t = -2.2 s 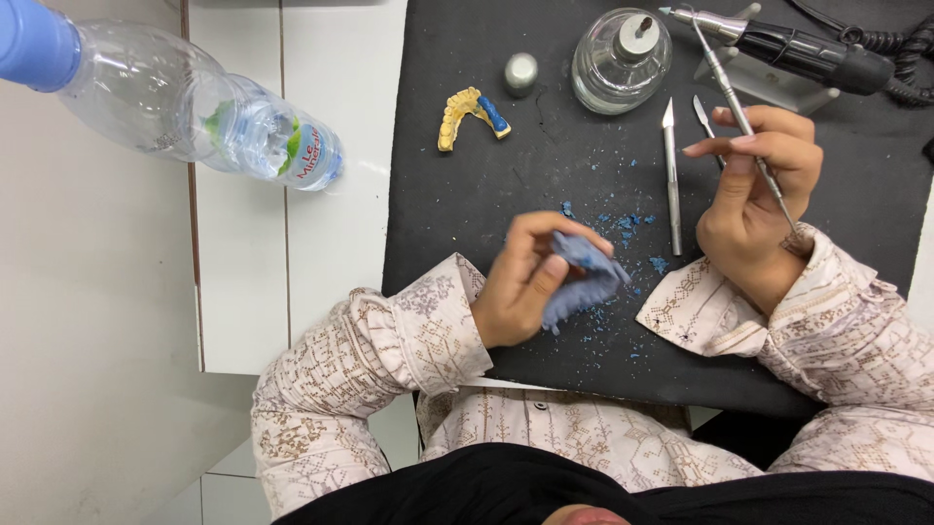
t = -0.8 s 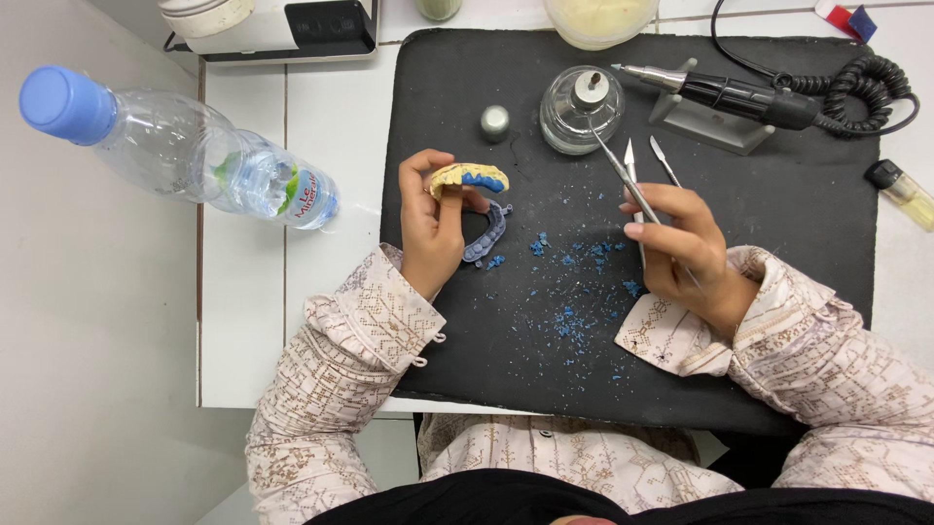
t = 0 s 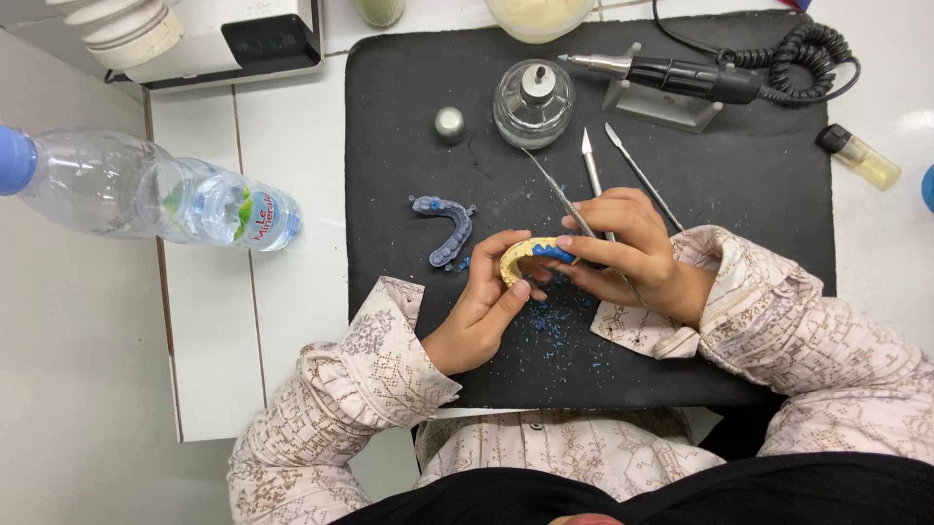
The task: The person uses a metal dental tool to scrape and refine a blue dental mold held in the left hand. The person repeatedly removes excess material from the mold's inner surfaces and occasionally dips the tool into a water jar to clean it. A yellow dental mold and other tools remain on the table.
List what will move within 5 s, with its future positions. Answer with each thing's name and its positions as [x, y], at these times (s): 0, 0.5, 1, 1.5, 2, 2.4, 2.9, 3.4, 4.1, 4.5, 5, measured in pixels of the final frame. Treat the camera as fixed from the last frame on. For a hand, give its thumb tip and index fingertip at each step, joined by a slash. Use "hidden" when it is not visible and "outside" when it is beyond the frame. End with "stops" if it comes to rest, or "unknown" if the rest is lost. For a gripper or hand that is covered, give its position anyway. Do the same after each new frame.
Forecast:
blue dental mold: [454, 226] [454, 226] [454, 226] [454, 226] [454, 226] [462, 224] [462, 183] [518, 252] [531, 281] stops
yellow dental mold with blue wax: [534, 254] [532, 280] [533, 272] [378, 152] [375, 145] stops
double-ended metal dental tool with hooked tip: [576, 217] [570, 250] [588, 250] [594, 243] [592, 240] [617, 167] [597, 173] [591, 159] [622, 123] [622, 114] [621, 112]
left hand: [522, 288]/[525, 239] [540, 303]/[519, 262] [529, 289]/[519, 269] [353, 138]/[353, 127] [432, 197]/[402, 201] [437, 216]/[414, 197] [435, 196]/[410, 184] [489, 264]/[455, 253] [512, 294]/[477, 278] stops
right hand: [557, 268]/[563, 241] [556, 285]/[559, 278] [568, 271]/[572, 278] [575, 264]/[578, 266] [577, 262]/[577, 266] [603, 208]/[608, 174] [593, 204]/[592, 171] [593, 176]/[586, 137] [626, 133]/[608, 103] [631, 127]/[612, 100] [589, 126]/[613, 105]

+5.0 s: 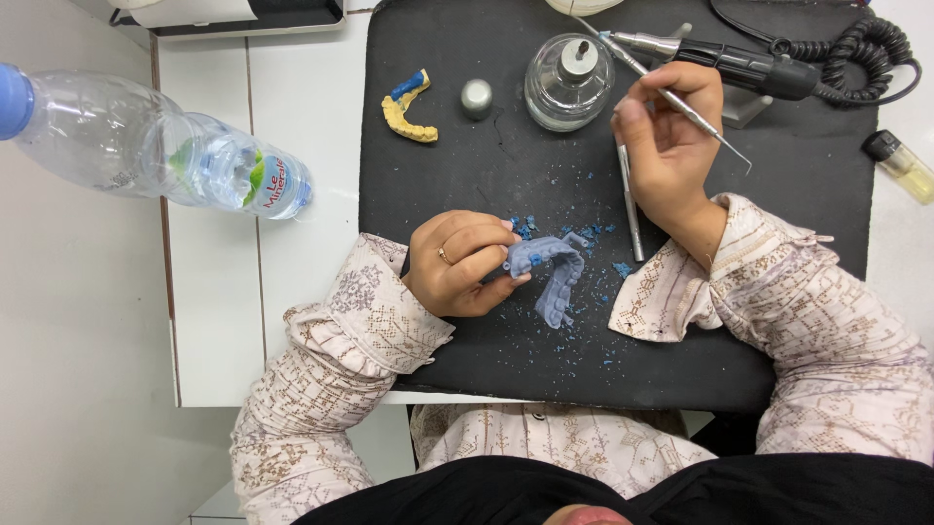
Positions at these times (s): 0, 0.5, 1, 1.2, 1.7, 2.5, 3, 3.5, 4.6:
blue dental mold: [553, 264] [554, 264] [556, 264] [556, 265] [556, 264] [557, 264] [555, 242] stops
double-ended metal dental tool with hooked tip: [663, 92] [665, 96] [674, 92] [680, 94] [676, 101] [669, 107] [671, 109] stops
left hand: [535, 272]/[502, 256] [535, 274]/[504, 256] [537, 272]/[505, 256] [538, 273]/[506, 257] [537, 272]/[506, 254] [538, 274]/[507, 256] [526, 257]/[493, 240] stops
right hand: [627, 105]/[655, 84] [634, 101]/[661, 92] [666, 95]/[661, 88] [676, 101]/[666, 93] [664, 104]/[657, 101] [655, 111]/[652, 101] [657, 112]/[655, 95] [659, 114]/[655, 102] [663, 117]/[658, 98]

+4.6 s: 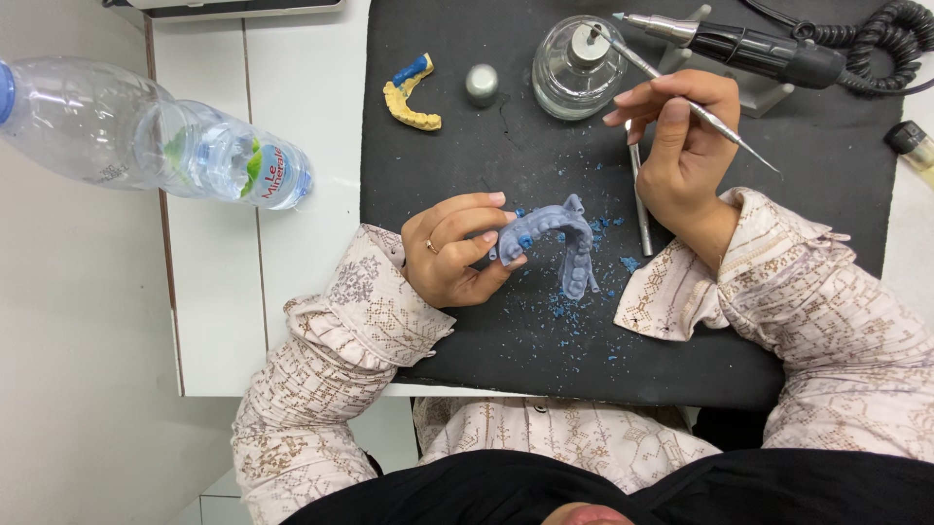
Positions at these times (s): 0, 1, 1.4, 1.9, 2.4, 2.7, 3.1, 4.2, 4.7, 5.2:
blue dental mold: [558, 235] [528, 202] [524, 194] [498, 167] [498, 171] [500, 174] [501, 175] [544, 255] stops
double-ended metal dental tool with hooked tip: [684, 99] [694, 95] [696, 98] [674, 123] [614, 143] [613, 143] [608, 140] [684, 302] stops
left hand: [529, 253]/[489, 238] [502, 221]/[462, 216] [496, 212]/[456, 207] [470, 190]/[430, 191] [469, 194]/[431, 193] [472, 196]/[433, 194] [474, 198]/[433, 195] [521, 272]/[480, 250] stops
right hand: [671, 105]/[665, 85] [688, 105]/[683, 91] [690, 104]/[683, 89] [665, 119]/[645, 128] [589, 152]/[578, 162] [585, 156]/[575, 163] [586, 149]/[573, 161] [731, 342]/[664, 293] [702, 347]/[640, 302] [662, 336]/[634, 300]

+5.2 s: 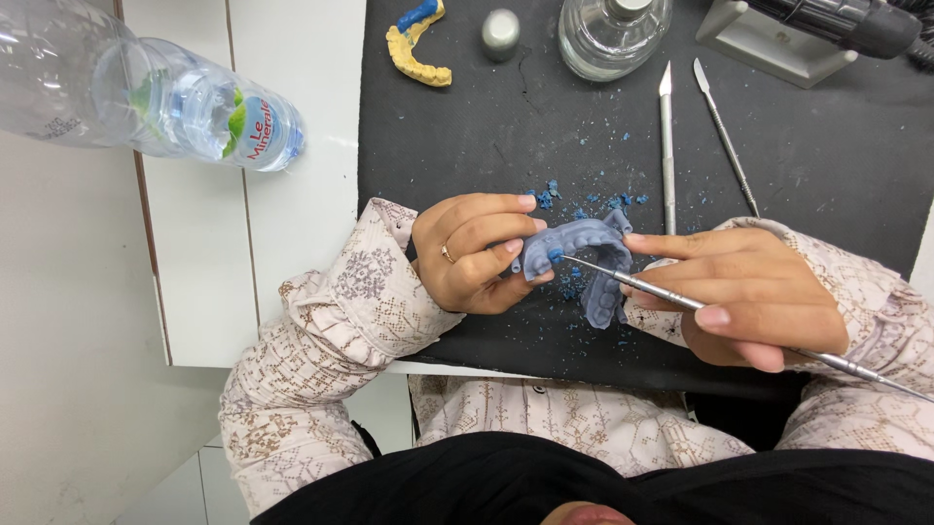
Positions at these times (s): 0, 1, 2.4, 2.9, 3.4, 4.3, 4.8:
right hand: [713, 349]/[693, 313] [711, 351]/[691, 315] [778, 378]/[699, 318] [785, 380]/[706, 320] [777, 382]/[700, 320] stops

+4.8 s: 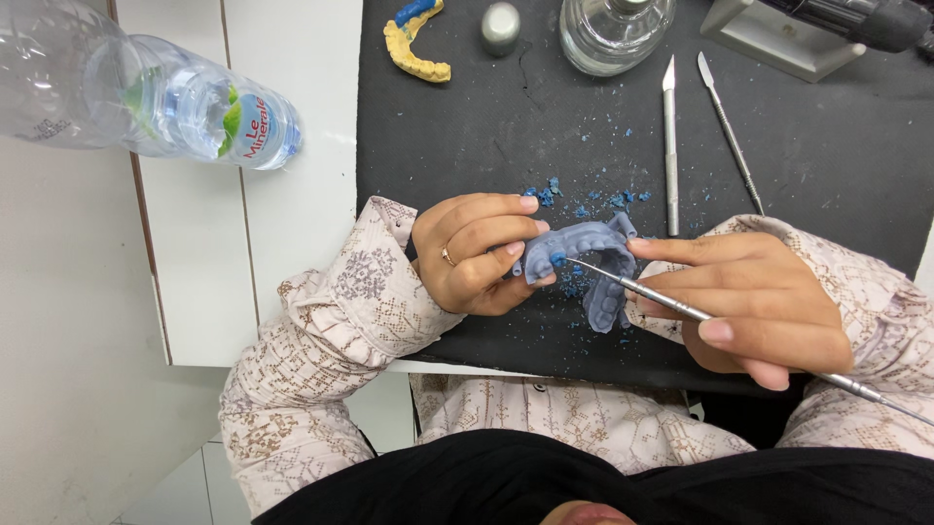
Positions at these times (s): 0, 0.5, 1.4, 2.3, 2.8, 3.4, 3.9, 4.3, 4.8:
blue dental mold: [587, 255] [586, 256] [587, 257] [608, 280] [605, 293] [607, 316] [650, 374] [627, 342] [604, 319]
double-ended metal dental tool with hooked tip: [747, 335] [745, 337] [748, 338] [867, 153] [909, 133] [866, 130] [831, 120] [817, 138] [851, 134]
left hand: [561, 272]/[517, 250] [560, 270]/[514, 252] [562, 271]/[517, 252] [560, 283]/[536, 264] [555, 295]/[542, 273] [558, 317]/[554, 299] [598, 364]/[603, 358] [578, 338]/[567, 324] [555, 321]/[540, 298]
right hand: [780, 385]/[708, 321] [772, 386]/[701, 319] [784, 388]/[711, 323] [842, 181]/[839, 141] [887, 154]/[877, 109] [836, 135]/[850, 111] [805, 126]/[820, 105] [793, 148]/[802, 130] [834, 146]/[816, 119]

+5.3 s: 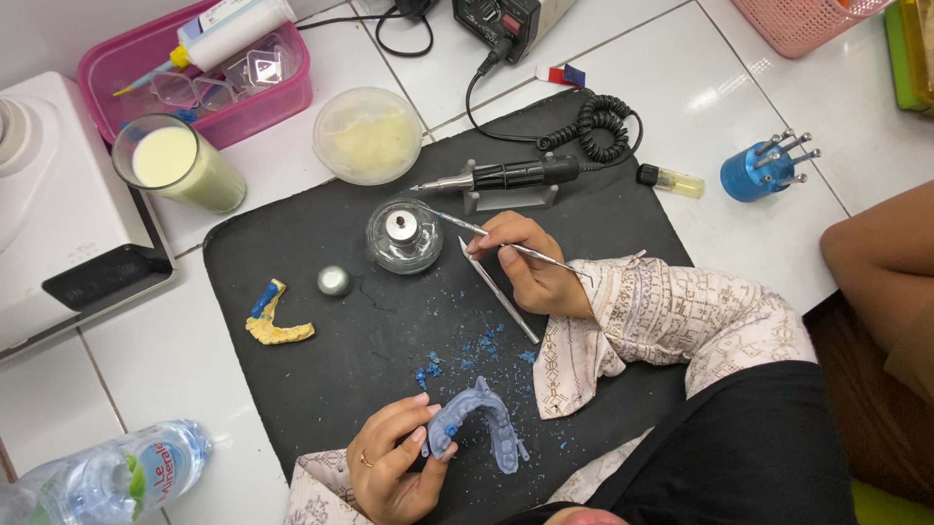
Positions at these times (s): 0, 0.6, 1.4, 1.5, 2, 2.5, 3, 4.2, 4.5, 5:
blue dental mold: [477, 414] [480, 417] [448, 423] [438, 420] [429, 408] [426, 410] [427, 411] [374, 388] [374, 384] [411, 393]
double-ended metal dental tool with hooked tip: [504, 241] [499, 238] [493, 253] [491, 261] [470, 253] [467, 254] [516, 291] [480, 315] [478, 304] [552, 334]
left hand: [455, 443]/[421, 428] [455, 443]/[423, 432] [429, 440]/[385, 437] [425, 437]/[379, 436] [419, 431]/[368, 434] [424, 433]/[370, 437] [427, 438]/[372, 439] [358, 417]/[318, 425] [356, 414]/[318, 423] [392, 416]/[351, 412]
right hand: [503, 250]/[488, 241] [501, 249]/[481, 243] [494, 261]/[482, 255] [490, 265]/[479, 258] [471, 267]/[463, 252] [465, 265]/[459, 249] [544, 308]/[513, 299] [461, 333]/[455, 335] [463, 320]/[457, 324] [616, 339]/[569, 332]

